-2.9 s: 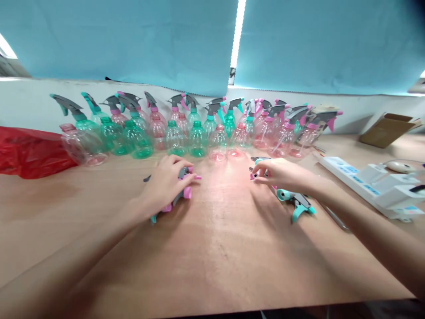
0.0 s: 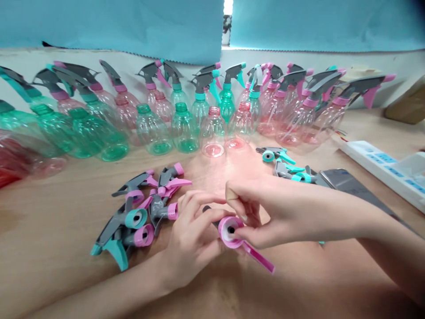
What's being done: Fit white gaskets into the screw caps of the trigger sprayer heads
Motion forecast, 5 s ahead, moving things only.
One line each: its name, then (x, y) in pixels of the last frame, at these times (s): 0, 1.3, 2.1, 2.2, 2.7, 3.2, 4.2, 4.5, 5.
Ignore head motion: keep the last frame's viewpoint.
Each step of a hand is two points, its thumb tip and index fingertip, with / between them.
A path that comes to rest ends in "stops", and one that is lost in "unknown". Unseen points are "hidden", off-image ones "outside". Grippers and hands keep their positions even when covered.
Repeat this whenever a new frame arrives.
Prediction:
pink and grey trigger sprayer head: (230, 232) (215, 213) (213, 213) (214, 214) (215, 215) (218, 219) stops
left hand: (233, 230)/(231, 221) (225, 218)/(223, 204) (215, 218)/(219, 209) (216, 218)/(220, 208) (216, 218)/(220, 209) (219, 217)/(224, 209) (226, 222)/(222, 210) (227, 225)/(223, 210) (229, 230)/(224, 212)
right hand: (240, 241)/(251, 223) (226, 218)/(238, 214) (222, 225)/(237, 213) (224, 223)/(236, 211) (220, 215)/(231, 207) (222, 219)/(228, 212) (218, 220)/(222, 222) (228, 216)/(223, 219) (238, 212)/(234, 221)

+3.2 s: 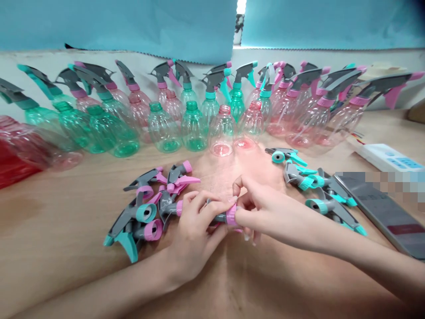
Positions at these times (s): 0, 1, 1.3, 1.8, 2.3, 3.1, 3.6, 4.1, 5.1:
pink and grey trigger sprayer head: (227, 216) (226, 217) (226, 216) (227, 219) (226, 225) (227, 221) (228, 222) (221, 223) hidden
teal and grey trigger sprayer head: (127, 223) (127, 223) (127, 223) (127, 223) (127, 223) (127, 223) (127, 223) (127, 223) (137, 228)
left hand: (229, 215)/(234, 207) (235, 220)/(232, 208) (237, 223)/(232, 207) (239, 228)/(234, 209) (242, 244)/(235, 216) (240, 222)/(233, 217) (243, 230)/(235, 216) (241, 244)/(230, 213) (135, 235)/(146, 207)
right hand: (232, 216)/(237, 210) (230, 216)/(233, 219) (241, 213)/(234, 216) (249, 210)/(245, 219) (249, 220)/(239, 222) (239, 216)/(235, 227) (244, 221)/(237, 228) (244, 239)/(242, 240) (212, 276)/(207, 256)

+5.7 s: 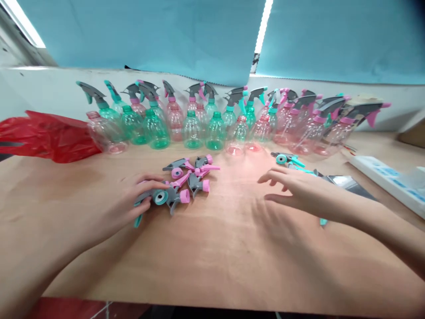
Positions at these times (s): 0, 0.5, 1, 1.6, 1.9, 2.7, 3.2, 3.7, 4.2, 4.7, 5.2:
teal and grey trigger sprayer head: (286, 159) (286, 158) (271, 179) (254, 183) (243, 188) (242, 193) (241, 194) (237, 191) (238, 191) (243, 194) (242, 194)
teal and grey trigger sprayer head: hidden hidden (296, 189) (284, 183) (287, 178) hidden hidden hidden hidden (294, 180) (294, 180)
left hand: (155, 196)/(170, 191) (246, 205)/(256, 205) (266, 191)/(272, 193) (266, 196)/(269, 183) (253, 192)/(257, 179) (250, 190)/(254, 179) (246, 190)/(253, 178) (243, 187)/(247, 176) (244, 188)/(248, 179) (247, 191)/(252, 183) (248, 191)/(251, 183)
right hand: (266, 197)/(262, 187) (288, 174)/(285, 154) (284, 189)/(273, 164) (276, 188)/(275, 172) (276, 176)/(275, 171) (259, 186)/(266, 183) (253, 190)/(255, 176) (252, 182)/(250, 171) (248, 184)/(251, 170) (250, 189)/(251, 179) (245, 184)/(247, 177)

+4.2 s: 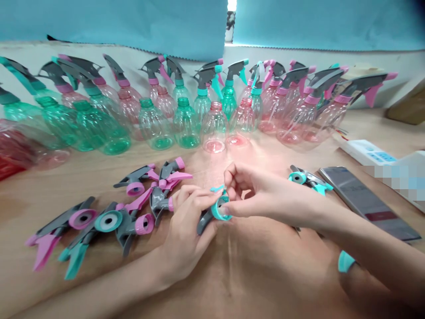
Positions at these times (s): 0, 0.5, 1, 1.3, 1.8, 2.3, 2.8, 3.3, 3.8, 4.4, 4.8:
teal and grey trigger sprayer head: (216, 211) (223, 213) (222, 212) (221, 213) (221, 211) (220, 209) (213, 206) (213, 208) (215, 210) (213, 205) (210, 206)
white ring gasket: (222, 208) hidden hidden hidden hidden (223, 209) (218, 203) (218, 205) (220, 208) (243, 223) (214, 200)
left hand: (221, 213)/(224, 203) (224, 222)/(230, 208) (226, 219)/(230, 207) (223, 220)/(227, 208) (222, 216)/(226, 206) (221, 214)/(226, 204) (219, 209)/(220, 197) (219, 212)/(220, 199) (218, 213)/(221, 206) (218, 211)/(220, 203) (218, 212)/(213, 196)
right hand: (223, 216)/(227, 192) (226, 220)/(229, 203) (221, 211)/(224, 198) (218, 209)/(223, 199) (224, 203)/(222, 195) (226, 219)/(224, 197) (232, 203)/(231, 201) (228, 204)/(224, 204) (229, 212)/(223, 207) (241, 212)/(242, 218) (229, 198)/(225, 207)

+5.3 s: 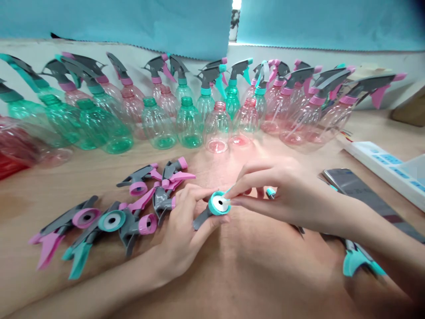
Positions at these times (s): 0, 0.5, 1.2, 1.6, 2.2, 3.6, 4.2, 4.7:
teal and grey trigger sprayer head: (214, 206) (216, 211) (222, 215) (219, 214) (171, 204) (158, 189) stops
teal and grey trigger sprayer head: (293, 207) (293, 207) (293, 207) (293, 207) (293, 207) (293, 207) (298, 209) (278, 227)
white ring gasket: (220, 203) (222, 209) (227, 214) (206, 211) (173, 206) hidden (155, 198) (155, 198)
left hand: (222, 213)/(218, 197) (222, 214)/(224, 203) (231, 222)/(232, 203) (228, 223)/(230, 205) (178, 213)/(179, 194) (182, 215)/(169, 196) (273, 232)/(273, 219) (280, 237)/(280, 217)
right hand: (235, 202)/(229, 208) (235, 212)/(227, 212) (241, 214)/(237, 216) (230, 216)/(224, 222) (245, 230)/(230, 231) (307, 260)/(287, 238) (313, 218)/(297, 204) (278, 240)/(274, 224)

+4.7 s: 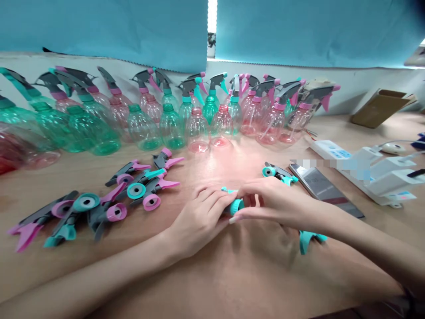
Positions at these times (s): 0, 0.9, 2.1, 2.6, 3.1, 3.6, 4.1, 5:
teal and grey trigger sprayer head: (232, 205) (178, 209) (171, 201) (172, 204) (173, 209) (175, 204) stops
white ring gasket: hidden (186, 206) (178, 198) (179, 202) (181, 205) (184, 207) (186, 191) (186, 201)
left hand: (237, 216)/(239, 201) (183, 216)/(187, 200) (179, 209)/(178, 199) (177, 209)/(180, 199) (180, 214)/(184, 206) (181, 212)/(186, 195) stops
right hand: (235, 218)/(237, 209) (197, 205)/(199, 213) (180, 197)/(177, 210) (182, 201)/(181, 203) (184, 213)/(189, 212) (189, 212)/(184, 215) (186, 195)/(202, 194) (195, 199)/(194, 205)

